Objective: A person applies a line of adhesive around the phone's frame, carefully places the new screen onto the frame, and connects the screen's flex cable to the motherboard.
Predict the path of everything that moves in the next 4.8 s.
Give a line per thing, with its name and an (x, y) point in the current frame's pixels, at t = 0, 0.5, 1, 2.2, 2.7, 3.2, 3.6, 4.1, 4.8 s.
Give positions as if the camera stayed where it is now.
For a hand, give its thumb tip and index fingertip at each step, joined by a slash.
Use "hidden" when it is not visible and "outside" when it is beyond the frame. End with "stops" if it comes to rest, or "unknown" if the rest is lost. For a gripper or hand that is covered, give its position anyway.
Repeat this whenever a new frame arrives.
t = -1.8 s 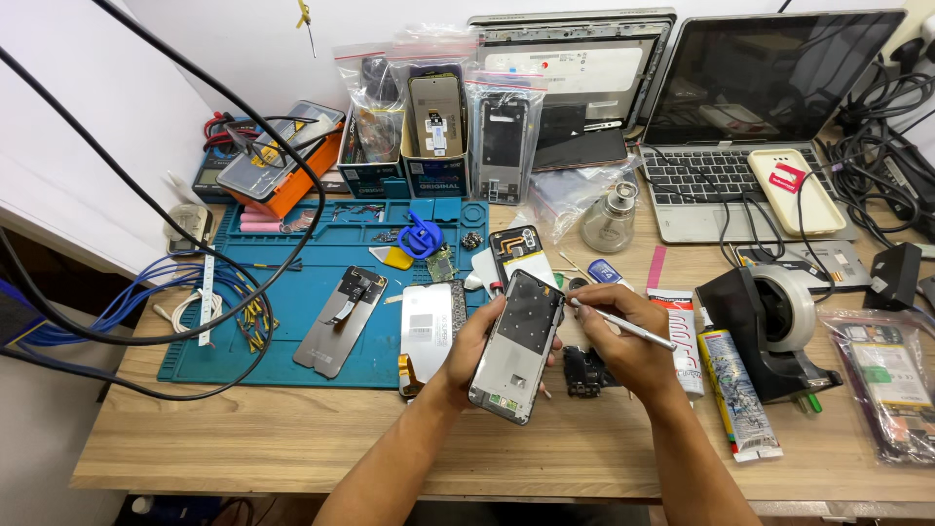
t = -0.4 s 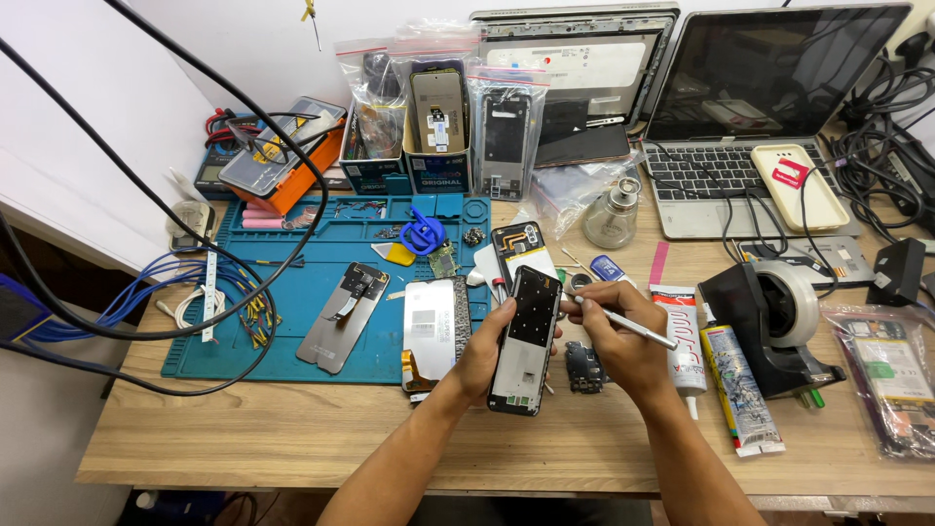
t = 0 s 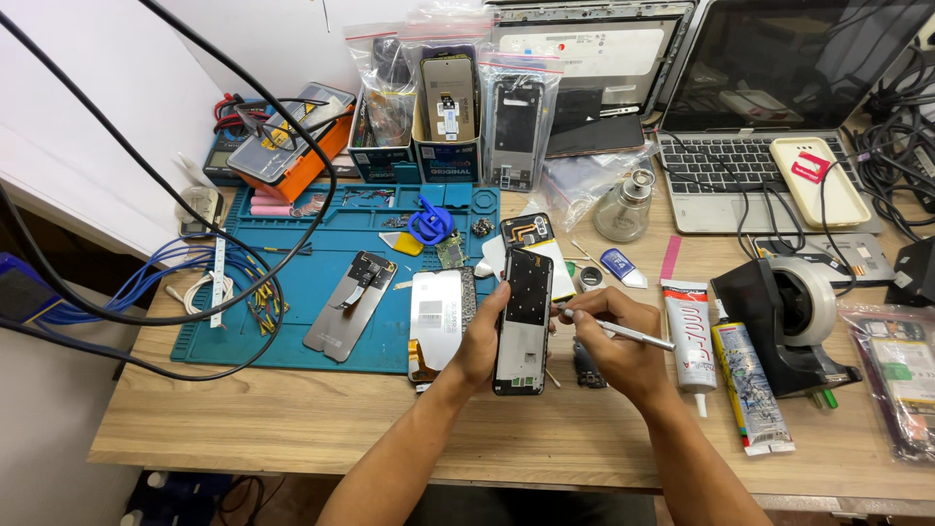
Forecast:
black and silver phone frame: (523, 321) (520, 319) (512, 311) (482, 295) (473, 293) (466, 291) stops
silver precision knife: (618, 330) (615, 333) (607, 338) (593, 355) (611, 338) (585, 369) (577, 371) (569, 364) (582, 376)
left hand: (509, 291)/(549, 302) (506, 290)/(549, 299) (489, 287)/(535, 294) (449, 278)/(498, 265) (431, 282)/(480, 256) (419, 277)/(475, 251) (416, 280)/(470, 250) stops
right hand: (576, 319)/(575, 322) (570, 325)/(568, 333) (565, 330)/(562, 335) (548, 349)/(551, 355) (571, 332)/(564, 339) (541, 349)/(544, 345) (536, 349)/(537, 343) (533, 345)/(534, 335) (538, 349)/(539, 348)

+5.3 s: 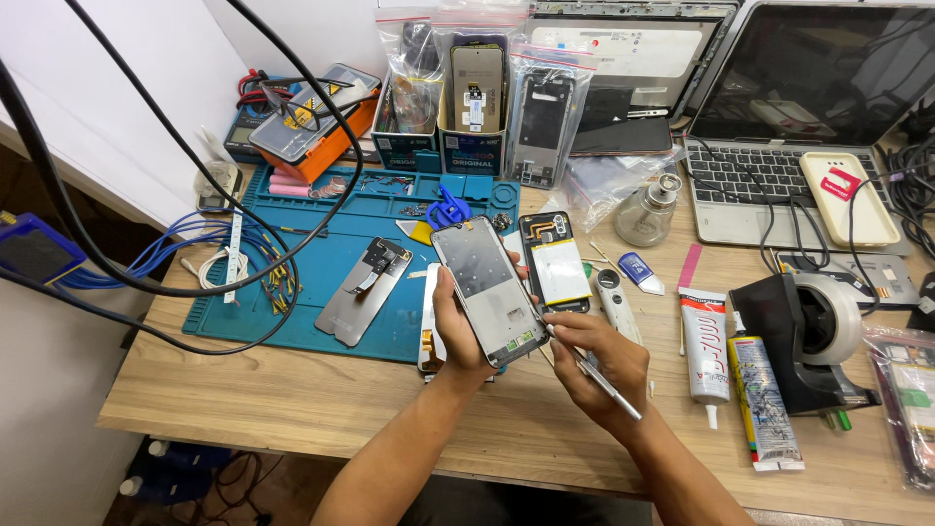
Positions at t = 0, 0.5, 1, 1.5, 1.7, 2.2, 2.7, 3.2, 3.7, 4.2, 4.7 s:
black and silver phone frame: (489, 291) (500, 294) (510, 299) (514, 304) (521, 307) (513, 299) (481, 280) (486, 281) (549, 277) (547, 356) (499, 275)
silver precision knife: (595, 374) (603, 354) (610, 356) (592, 357) (606, 346) (600, 360) (601, 359) (593, 359) (652, 315) (653, 333) (594, 358)
left hand: (445, 275)/(498, 249) (457, 271)/(520, 253) (476, 284)/(533, 270) (487, 299)/(535, 282) (491, 296)/(537, 283) (474, 272)/(530, 267) (436, 255)/(503, 236) (441, 261)/(506, 239) (524, 331)/(525, 243) (540, 300)/(599, 360) (458, 264)/(516, 253)
right hand: (554, 347)/(555, 340) (561, 337)/(561, 327) (558, 340)/(563, 315) (561, 328)/(565, 329) (584, 320)/(585, 324) (575, 330)/(574, 343) (561, 335)/(573, 335) (572, 333)/(561, 335) (599, 325)/(634, 287) (600, 375)/(616, 300) (564, 337)/(567, 320)

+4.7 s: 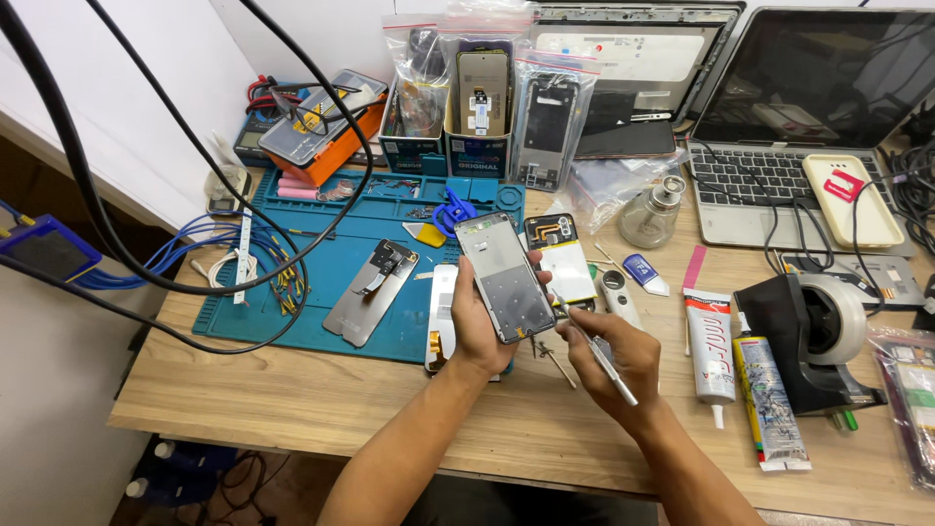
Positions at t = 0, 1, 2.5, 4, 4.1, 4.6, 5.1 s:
black and silver phone frame: (505, 276) (511, 282) (541, 301) (488, 270) (486, 270) (482, 281) (496, 294)
silver precision knife: (600, 358) (596, 352) (607, 341) (624, 360) (613, 357) (626, 343) (655, 336)
left hand: (466, 265)/(522, 255) (471, 275)/(533, 268) (509, 294)/(572, 289) (449, 261)/(502, 247) (446, 264)/(498, 249) (446, 295)/(497, 256) (554, 341)/(482, 253)
right hand: (571, 338)/(573, 320) (565, 331)/(561, 324) (584, 313)/(589, 315) (599, 331)/(580, 317) (589, 341)/(583, 312) (579, 328)/(577, 316) (609, 321)/(603, 309)

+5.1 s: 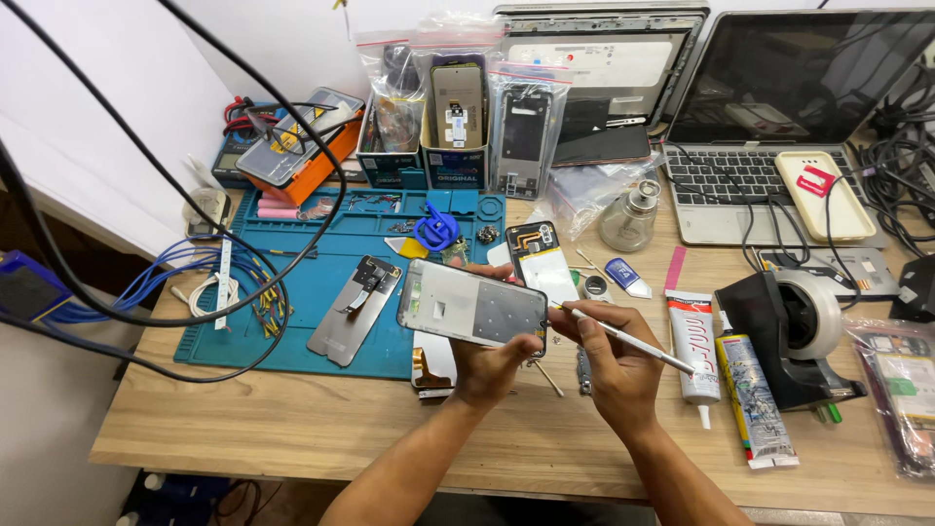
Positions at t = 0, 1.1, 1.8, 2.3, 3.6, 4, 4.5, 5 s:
black and silver phone frame: (473, 308) (496, 335) (496, 333) (501, 329) (472, 294) (470, 295) (479, 294) (512, 309)
silver precision knife: (633, 342) (626, 364) (625, 366) (617, 360) (601, 372) (600, 374) (601, 372) (601, 364)
left hand: (531, 353)/(458, 267) (579, 367)/(510, 290) (578, 361)/(518, 291) (568, 357)/(523, 295) (417, 300)/(498, 268) (416, 302)/(499, 268) (425, 299)/(506, 270) (463, 303)/(547, 294)
right hand: (588, 329)/(581, 317) (581, 333)/(587, 332) (578, 333)/(581, 331) (577, 332)/(581, 322) (556, 340)/(561, 343) (555, 343)/(559, 343) (556, 339)/(559, 346) (561, 329)/(561, 333)

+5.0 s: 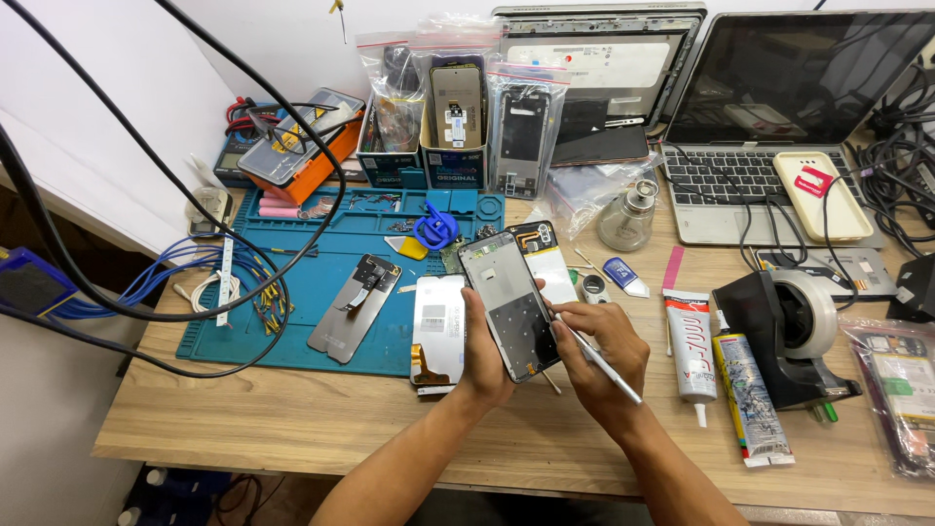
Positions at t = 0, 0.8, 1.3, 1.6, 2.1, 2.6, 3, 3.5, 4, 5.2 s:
black and silver phone frame: (510, 305) (506, 300) (536, 323) (545, 331) (562, 343) (568, 346) (562, 345) (562, 345) (560, 343) (507, 296)
silver precision knife: (598, 359) (595, 361) (609, 354) (617, 349) (635, 345) (641, 342) (638, 340) (647, 333) (653, 344) (606, 367)
left hand: (461, 299)/(546, 292) (462, 299)/(533, 287) (493, 300)/(568, 296) (504, 305)/(579, 303) (525, 309)/(603, 314) (534, 312)/(610, 324) (523, 315)/(597, 327) (524, 317)/(598, 335) (531, 324)/(594, 338) (466, 288)/(541, 286)
right hand: (558, 325)/(558, 329) (557, 325)/(557, 333) (571, 314)/(573, 321) (583, 309)/(585, 317) (600, 302)/(602, 305) (604, 301)/(608, 302) (597, 305)/(599, 299) (600, 306)/(603, 299) (612, 306)/(613, 314) (559, 332)/(559, 346)

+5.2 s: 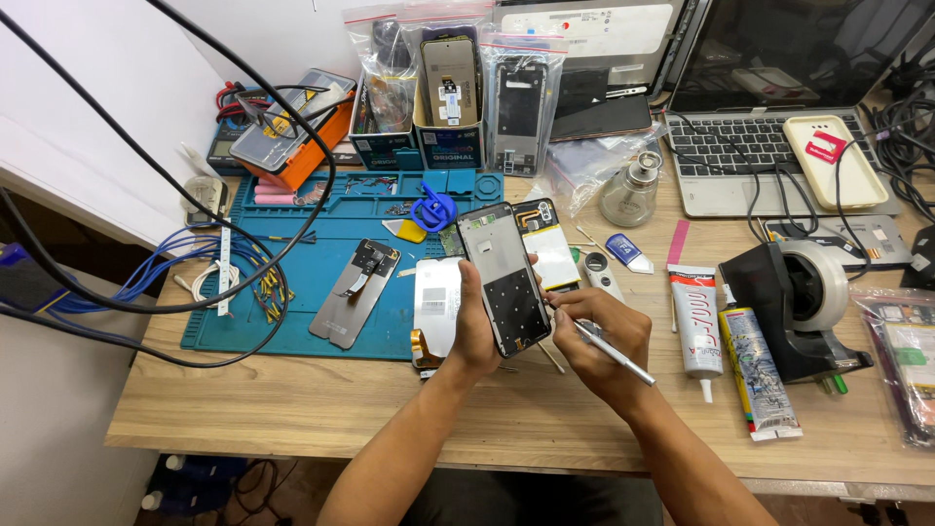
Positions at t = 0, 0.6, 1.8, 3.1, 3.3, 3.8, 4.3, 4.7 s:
black and silver phone frame: (504, 279) (478, 269) (537, 304) (554, 316) (554, 316) (554, 315) (546, 305) (511, 282)
silver precision knife: (606, 348) (597, 347) (642, 307) (656, 305) (656, 310) (655, 309) (641, 320) (612, 331)
left hand: (462, 272)/(540, 267) (434, 273)/(509, 248) (505, 269)/(579, 294) (537, 300)/(581, 325) (537, 300)/(583, 323) (536, 303)/(579, 327) (523, 289)/(572, 301) (474, 270)/(535, 262)
right hand: (558, 314)/(558, 328) (549, 320)/(552, 334) (599, 285)/(601, 279) (612, 284)/(609, 288) (608, 288)/(607, 294) (611, 285)/(608, 288) (590, 297)/(591, 304) (560, 317)/(563, 323)

